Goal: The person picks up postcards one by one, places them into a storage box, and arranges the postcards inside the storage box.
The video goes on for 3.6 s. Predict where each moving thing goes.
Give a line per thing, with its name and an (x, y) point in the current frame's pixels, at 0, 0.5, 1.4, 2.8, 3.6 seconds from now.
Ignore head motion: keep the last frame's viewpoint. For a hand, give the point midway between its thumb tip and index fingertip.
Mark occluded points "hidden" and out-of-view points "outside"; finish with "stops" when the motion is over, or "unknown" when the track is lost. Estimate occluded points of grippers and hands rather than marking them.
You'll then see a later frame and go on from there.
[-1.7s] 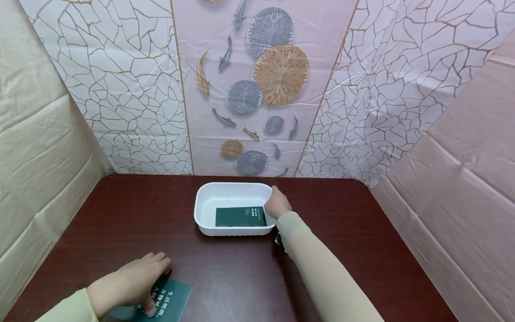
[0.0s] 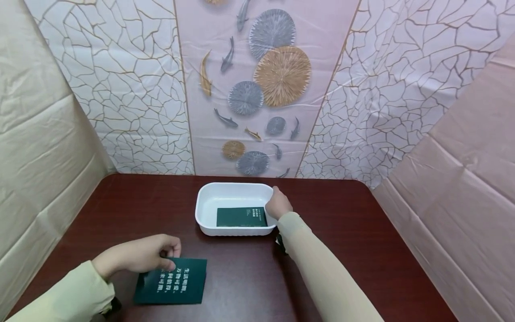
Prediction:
dark green postcard with large white lettering: (171, 281) (200, 233) (230, 194) (242, 212) (242, 218)
left hand: (183, 263) (202, 219) (231, 183) (243, 205) (241, 214)

